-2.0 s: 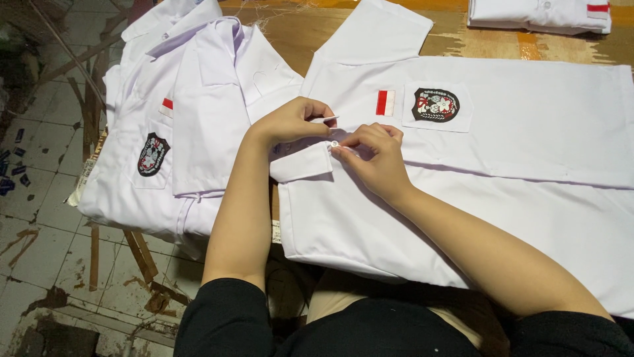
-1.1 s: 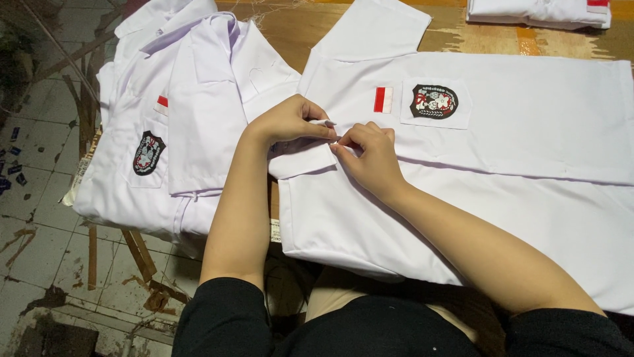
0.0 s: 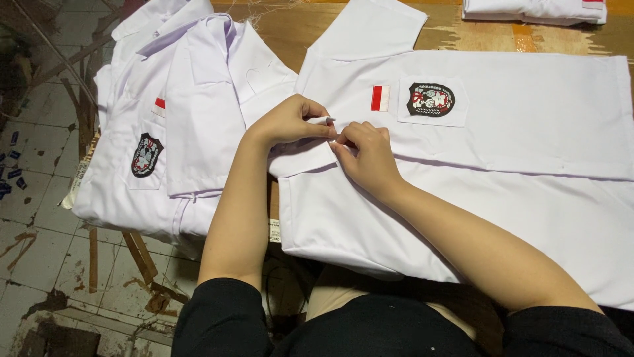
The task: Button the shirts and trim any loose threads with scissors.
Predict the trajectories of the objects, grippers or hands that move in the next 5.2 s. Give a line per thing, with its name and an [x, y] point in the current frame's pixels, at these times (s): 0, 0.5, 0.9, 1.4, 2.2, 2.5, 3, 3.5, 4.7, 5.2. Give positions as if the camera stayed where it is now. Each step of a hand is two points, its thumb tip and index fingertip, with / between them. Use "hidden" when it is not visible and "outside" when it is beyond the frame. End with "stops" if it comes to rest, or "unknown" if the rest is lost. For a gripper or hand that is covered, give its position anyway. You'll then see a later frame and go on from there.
left hand: [335, 137]/[333, 133] [334, 142]/[331, 136] [330, 145]/[329, 137] [332, 148]/[329, 138] [337, 134]/[336, 135] [332, 134]/[335, 135] [331, 134]/[332, 139] [327, 135]/[331, 138] [330, 126]/[336, 132] [308, 165]/[317, 133]
right hand: [333, 147]/[339, 148] [335, 146]/[340, 148] [332, 144]/[339, 142] [335, 143]/[340, 144] [338, 141]/[334, 146] [337, 141]/[334, 146] [333, 142]/[332, 151] [326, 147]/[328, 152] [330, 146]/[328, 147] [346, 164]/[356, 147]

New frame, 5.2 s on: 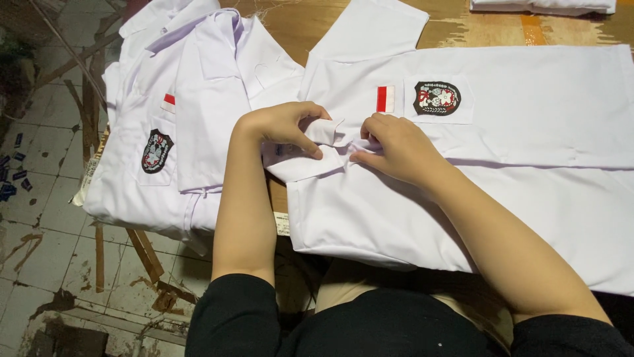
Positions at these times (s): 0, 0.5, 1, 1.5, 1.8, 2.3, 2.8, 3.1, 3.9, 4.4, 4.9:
left hand: [318, 158]/[326, 126] [304, 144]/[312, 135] [303, 150]/[312, 141] [302, 147]/[310, 139] [314, 145]/[332, 129] [373, 154]/[374, 135] [379, 136]/[384, 130] [381, 136]/[384, 133] [379, 137]/[383, 138] [381, 146]/[384, 141] [378, 154]/[381, 147]
right hand: [356, 157]/[366, 139] [395, 150]/[398, 144] [411, 147]/[406, 143] [415, 144]/[406, 142] [406, 147]/[393, 122] [402, 155]/[400, 145] [384, 156]/[385, 149] [383, 158]/[386, 151] [388, 151]/[390, 151] stops

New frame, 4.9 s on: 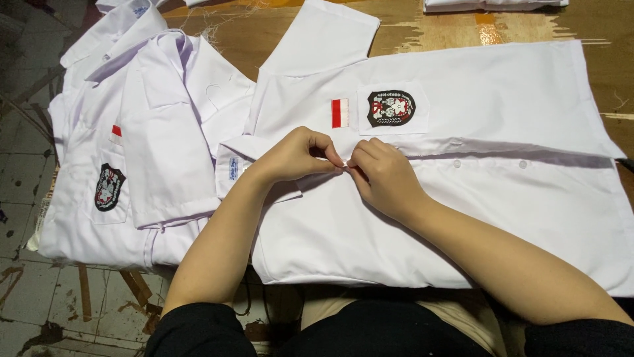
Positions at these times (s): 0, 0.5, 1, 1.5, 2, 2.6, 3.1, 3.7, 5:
left hand: [340, 171]/[342, 164] [341, 173]/[344, 166] [339, 169]/[339, 165] [346, 170]/[345, 155] [307, 173]/[314, 144] [299, 179]/[286, 148] [342, 178]/[345, 141] [393, 158]/[395, 158] [399, 166]/[402, 163]
right hand: [352, 166]/[353, 169] [350, 158]/[351, 164] [350, 158]/[349, 160] [351, 158]/[355, 153] [428, 175]/[445, 167] [534, 163]/[584, 176] [551, 159]/[563, 154] [399, 173]/[402, 168] [403, 165]/[411, 162]

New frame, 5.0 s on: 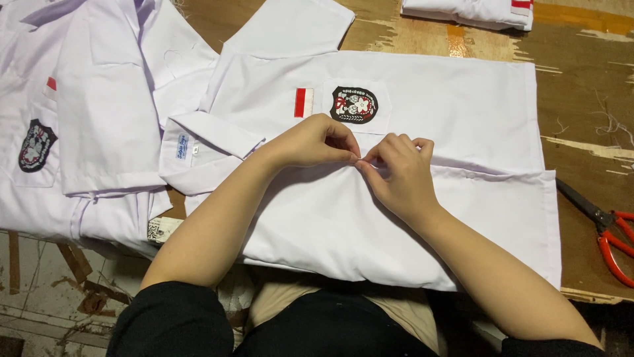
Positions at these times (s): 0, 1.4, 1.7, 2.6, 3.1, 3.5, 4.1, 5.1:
left hand: [354, 162]/[358, 160] [348, 170]/[347, 167] [346, 167]/[348, 165] [347, 167]/[348, 166] [352, 170]/[357, 159] [366, 164]/[364, 159] [387, 161]/[390, 152] [417, 154]/[418, 153]
right hand: [360, 162]/[367, 160] [361, 160]/[365, 164] [361, 162]/[360, 162] [361, 160]/[359, 167] [376, 163]/[381, 159] [428, 183]/[429, 180] [415, 177]/[415, 170] [418, 175]/[421, 164]

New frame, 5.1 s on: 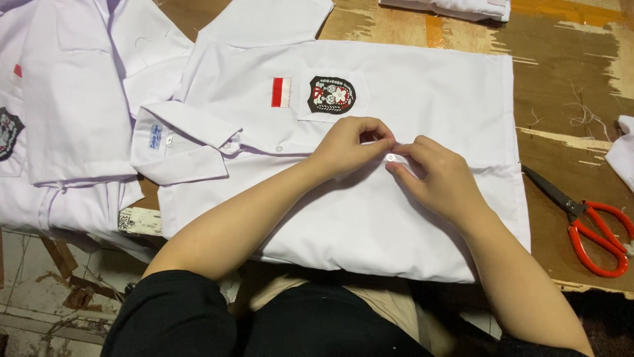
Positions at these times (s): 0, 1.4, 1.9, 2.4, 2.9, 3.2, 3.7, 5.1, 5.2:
left hand: [392, 144]/[393, 143] [388, 144]/[391, 146] [389, 146]/[395, 148] [392, 155]/[396, 153] [384, 163]/[386, 157] [385, 163]/[382, 161] [385, 161]/[380, 162] [380, 157]/[383, 158] [381, 157]/[383, 159]
right hand: [392, 165]/[395, 154] [395, 159]/[397, 155] [395, 159]/[396, 160] [390, 159]/[400, 146] [393, 160]/[399, 161] [395, 160]/[399, 161] [395, 159]/[399, 161] [439, 174]/[447, 177] [435, 173]/[446, 177]

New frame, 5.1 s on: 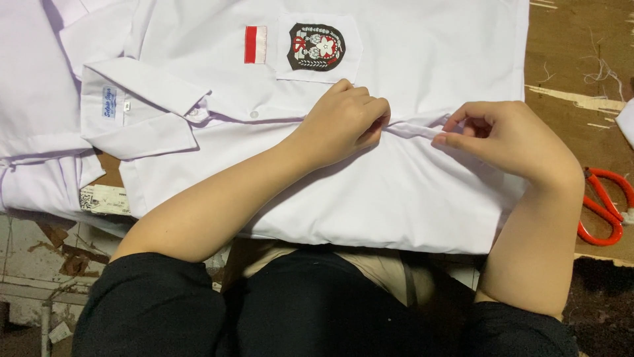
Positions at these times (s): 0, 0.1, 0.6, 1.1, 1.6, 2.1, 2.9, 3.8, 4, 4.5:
left hand: [373, 122]/[375, 123] [373, 121]/[376, 124] [372, 128]/[383, 126] [376, 130]/[382, 122] [377, 130]/[375, 124] [372, 127]/[375, 124] [370, 128]/[379, 111] [372, 104]/[376, 58] [374, 109]/[375, 56] [365, 115]/[374, 57]
right hand: [437, 141]/[446, 143] [432, 140]/[445, 144] [460, 112]/[460, 101] [490, 104]/[481, 101] [493, 108]/[486, 106] [492, 117]/[485, 115] [384, 130]/[385, 121] [414, 117]/[412, 88] [412, 129]/[424, 72] [422, 117]/[436, 64]

